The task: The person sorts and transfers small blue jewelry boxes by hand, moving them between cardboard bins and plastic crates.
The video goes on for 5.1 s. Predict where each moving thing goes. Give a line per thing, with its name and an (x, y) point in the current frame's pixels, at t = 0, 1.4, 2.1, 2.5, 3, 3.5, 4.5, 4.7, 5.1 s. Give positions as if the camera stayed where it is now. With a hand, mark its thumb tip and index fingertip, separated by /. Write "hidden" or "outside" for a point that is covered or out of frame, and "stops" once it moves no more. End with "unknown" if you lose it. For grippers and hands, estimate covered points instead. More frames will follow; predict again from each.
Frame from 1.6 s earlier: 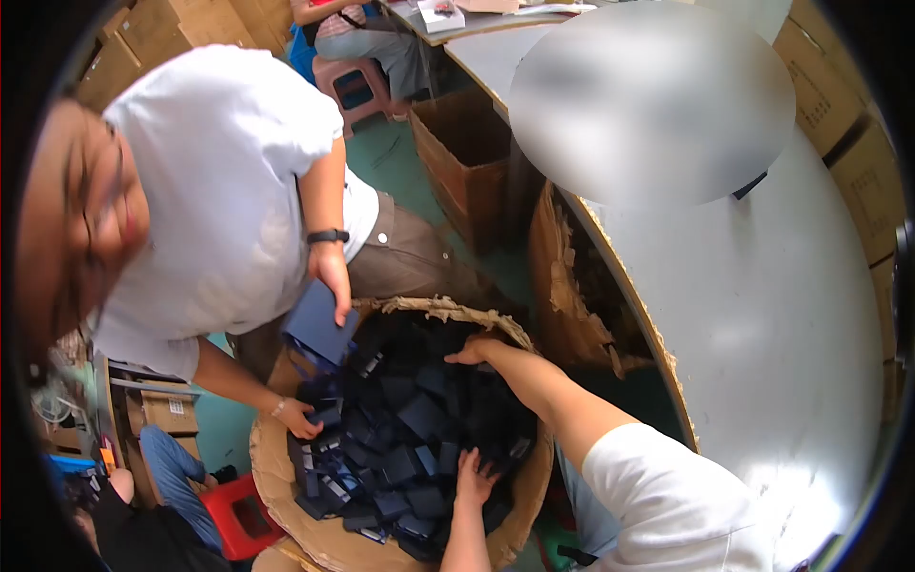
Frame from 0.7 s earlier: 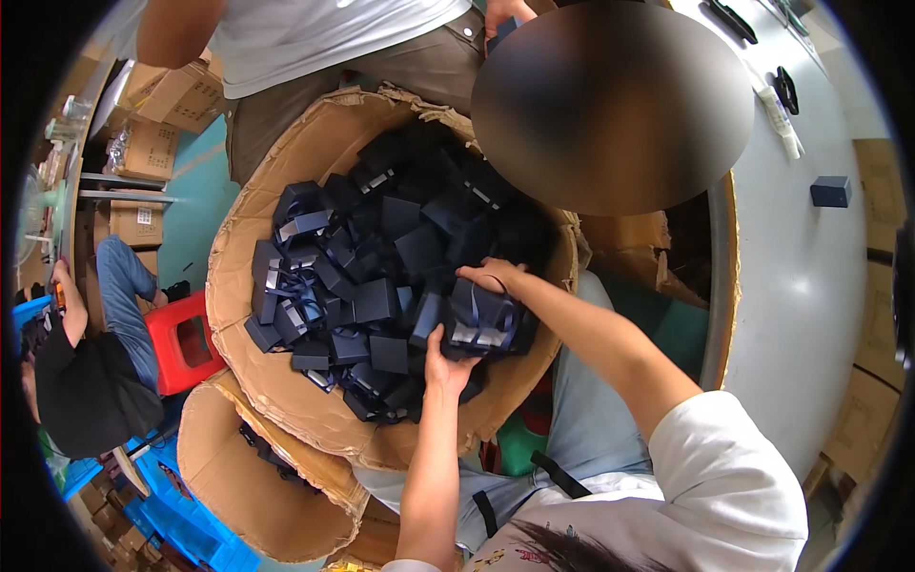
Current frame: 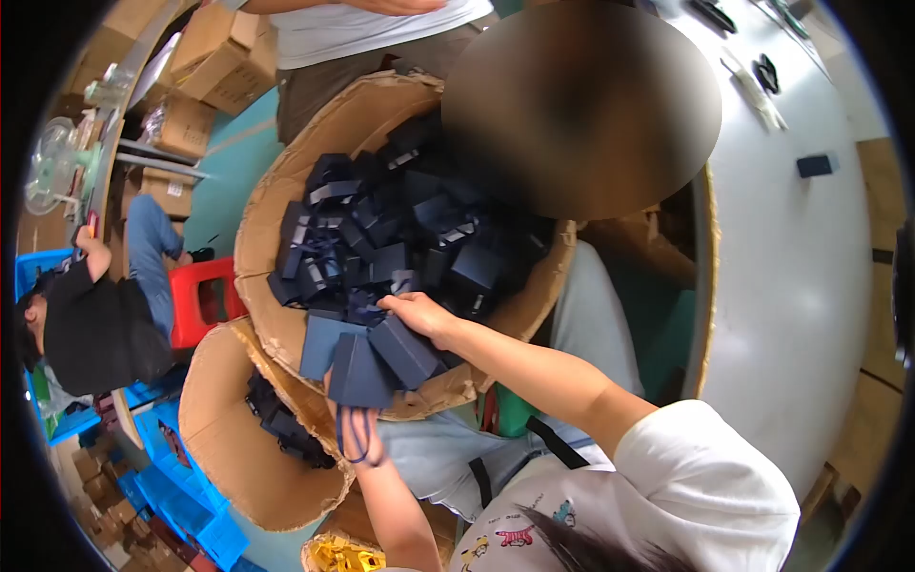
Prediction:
bunch of navy ribboned boxes: (369, 357) (319, 376) (215, 528) (244, 544) (237, 514) hidden hidden hidden hidden
bunch of navy ribboned boxes: hidden hidden hidden hidden hidden hidden (452, 269) (436, 297) (389, 338)
left hand: (359, 380)/(357, 362) (291, 400)/(295, 374) (218, 562)/(203, 537) (254, 558)/(231, 529) (247, 530)/(237, 509) (261, 480)/(273, 474) (436, 320)/(428, 308) (404, 309)/(411, 310) (383, 345)/(381, 338)
right hand: (385, 300)/(388, 314) (417, 273)/(408, 306) (191, 475)/(203, 488) (260, 551)/(225, 514) (246, 514)/(232, 490) (424, 317)/(416, 271) (440, 276)/(462, 257) (444, 311)/(453, 270) (403, 363)/(388, 319)

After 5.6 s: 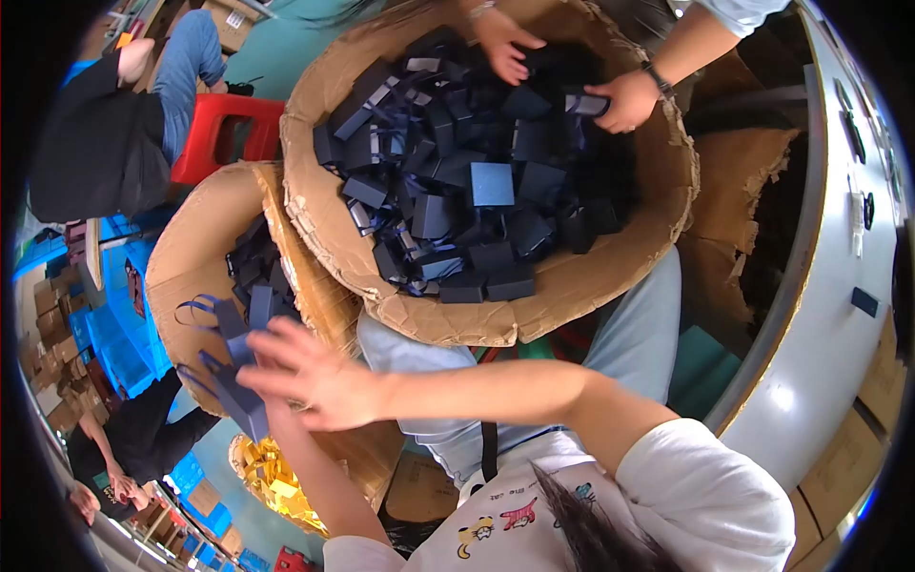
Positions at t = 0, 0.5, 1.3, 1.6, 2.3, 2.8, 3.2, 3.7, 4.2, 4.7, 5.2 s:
bunch of navy ribboned boxes: hidden hidden hidden hidden (406, 143) (470, 230) (444, 248) (418, 242) (181, 360) (161, 429) (203, 358)
left hand: (237, 354)/(243, 336) (322, 295)/(308, 284) (423, 245)/(388, 224) (393, 156)/(350, 141) (422, 179)/(381, 139) (429, 278)/(380, 245) (377, 299)/(346, 282) (328, 325)/(346, 304) (224, 418)/(229, 374) (165, 473)/(153, 470) (219, 412)/(203, 420)
right hand: (313, 402)/(262, 363) (564, 201)/(591, 167) (492, 237)/(504, 191) (419, 148)/(437, 118) (429, 152)/(427, 126) (524, 222)/(512, 191) (587, 227)/(523, 199) (565, 184)/(495, 174) (169, 387)/(178, 382) (149, 393)/(153, 395) (217, 389)/(216, 364)

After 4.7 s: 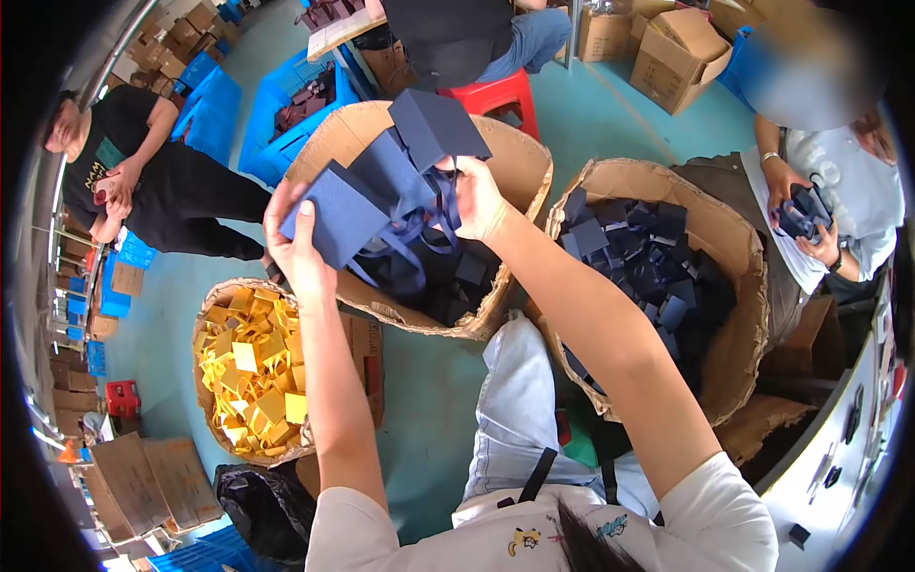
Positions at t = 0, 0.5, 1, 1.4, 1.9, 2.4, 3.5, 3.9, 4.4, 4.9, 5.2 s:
bunch of navy ribboned boxes: (389, 183) (418, 202) hidden hidden hidden hidden hidden hidden hidden hidden hidden
bunch of navy ribboned boxes: hidden hidden hidden (648, 217) (661, 218) (650, 289) (687, 342) (692, 360) (576, 220) hidden hidden
left hand: (312, 202)/(291, 184) (382, 244)/(359, 230) (550, 286)/(554, 271) (632, 236)/(629, 209) (638, 232)/(638, 217) (632, 300)/(630, 282) (610, 223)/(581, 202) (628, 262)/(617, 240) (603, 298)/(596, 267) (602, 332)/(592, 294) (601, 334)/(589, 289)
right hand: (442, 158)/(423, 162) (405, 231)/(413, 217) (620, 273)/(620, 260) (673, 235)/(690, 227) (672, 247)/(680, 239) (625, 326)/(640, 308) (694, 363)/(680, 353) (696, 382)/(686, 373) (588, 269)/(610, 223) (616, 368)/(620, 340) (623, 364)/(621, 362)

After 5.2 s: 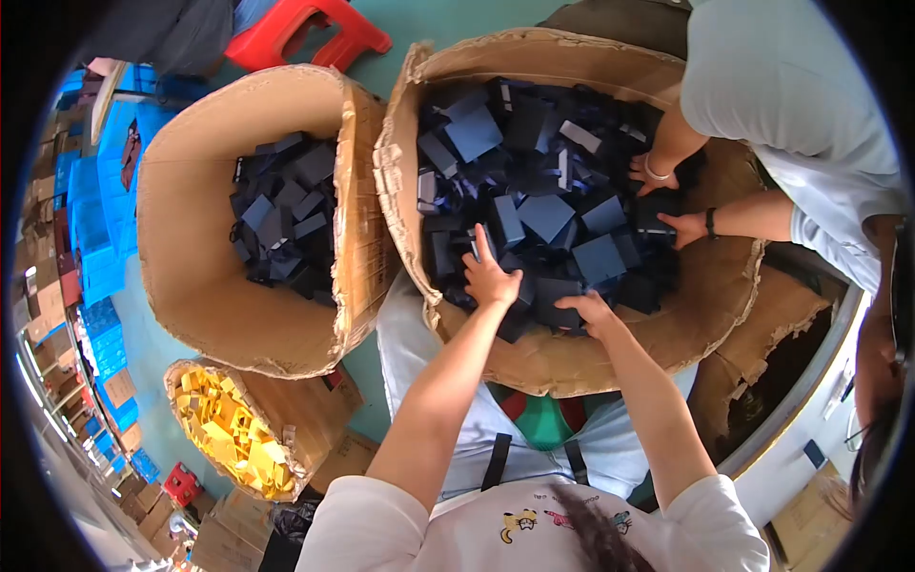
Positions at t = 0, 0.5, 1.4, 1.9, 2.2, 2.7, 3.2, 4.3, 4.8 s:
bunch of navy ribboned boxes: hidden hidden (597, 270) (570, 279) (590, 291) (201, 316) hidden hidden hidden
pair of navy ribboned boxes: hidden hidden hidden hidden hidden (439, 192) (474, 105) (402, 335) (198, 346)
small navy jewelry box: hidden hidden hidden hidden hidden hidden hidden (636, 278) (167, 264)
left hand: (519, 275)/(480, 225) (514, 288)/(459, 221) (559, 300)/(553, 241) (533, 319)/(541, 259) (545, 348)/(551, 281) (240, 367)/(188, 362) (494, 122)/(448, 85) (396, 289)/(414, 276) (212, 360)/(211, 323)
right hand: (562, 304)/(561, 296) (593, 360)/(591, 321) (603, 262)/(604, 264) (572, 270)/(580, 263) (606, 288)/(603, 265) (315, 359)/(328, 262) (545, 139)/(591, 139) (653, 309)/(643, 295) (204, 322)/(192, 298)

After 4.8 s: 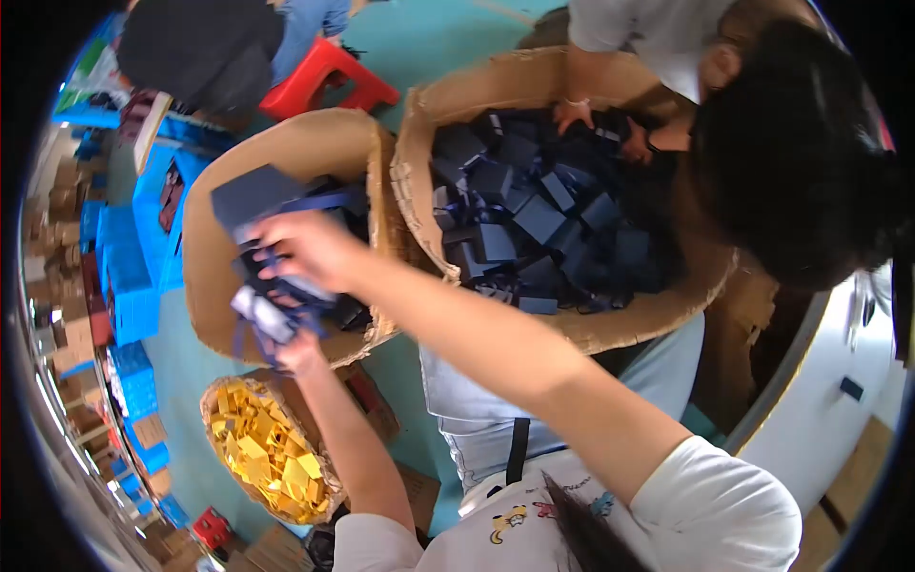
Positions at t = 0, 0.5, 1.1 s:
left hand: (265, 318)/(267, 289) (502, 234)/(488, 215) (535, 197)/(517, 170)
right hand: (278, 243)/(268, 235) (528, 238)/(538, 197) (541, 218)/(548, 187)

